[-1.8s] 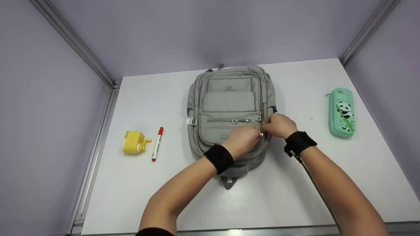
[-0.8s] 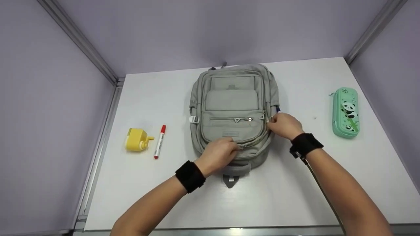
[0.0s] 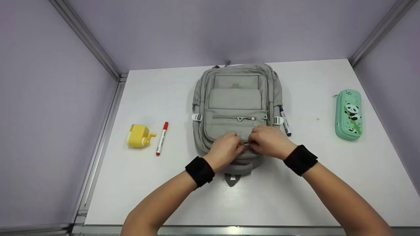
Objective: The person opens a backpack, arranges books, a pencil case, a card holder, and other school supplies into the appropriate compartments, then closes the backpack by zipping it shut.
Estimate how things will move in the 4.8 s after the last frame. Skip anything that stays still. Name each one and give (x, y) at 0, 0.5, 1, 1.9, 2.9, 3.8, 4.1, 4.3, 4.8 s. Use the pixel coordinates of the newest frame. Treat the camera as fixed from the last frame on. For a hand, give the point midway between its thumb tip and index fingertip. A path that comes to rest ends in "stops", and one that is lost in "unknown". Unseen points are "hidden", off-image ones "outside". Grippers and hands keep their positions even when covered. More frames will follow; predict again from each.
left hand: (243, 147) (232, 147) (223, 145) (209, 142) (193, 116) (194, 98) (193, 97) (195, 97) (230, 118)
right hand: (252, 144) (253, 143) (250, 141) (236, 141) (238, 137) (242, 136) (242, 135) (242, 134) (243, 121)

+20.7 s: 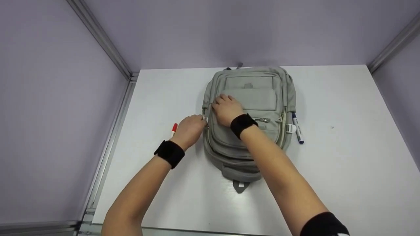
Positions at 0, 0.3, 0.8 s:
left hand: (203, 125) (203, 131) (205, 134)

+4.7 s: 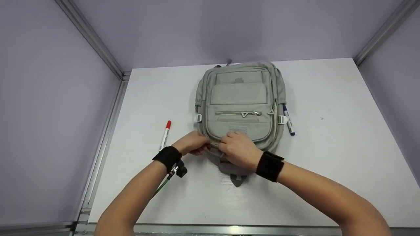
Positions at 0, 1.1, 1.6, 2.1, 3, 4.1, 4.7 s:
left hand: (210, 145) (221, 145) (223, 145) (233, 144) (232, 143) (235, 145) (262, 143)
right hand: (225, 150) (239, 148) (245, 148) (239, 149) (250, 145) (270, 142) (271, 145)

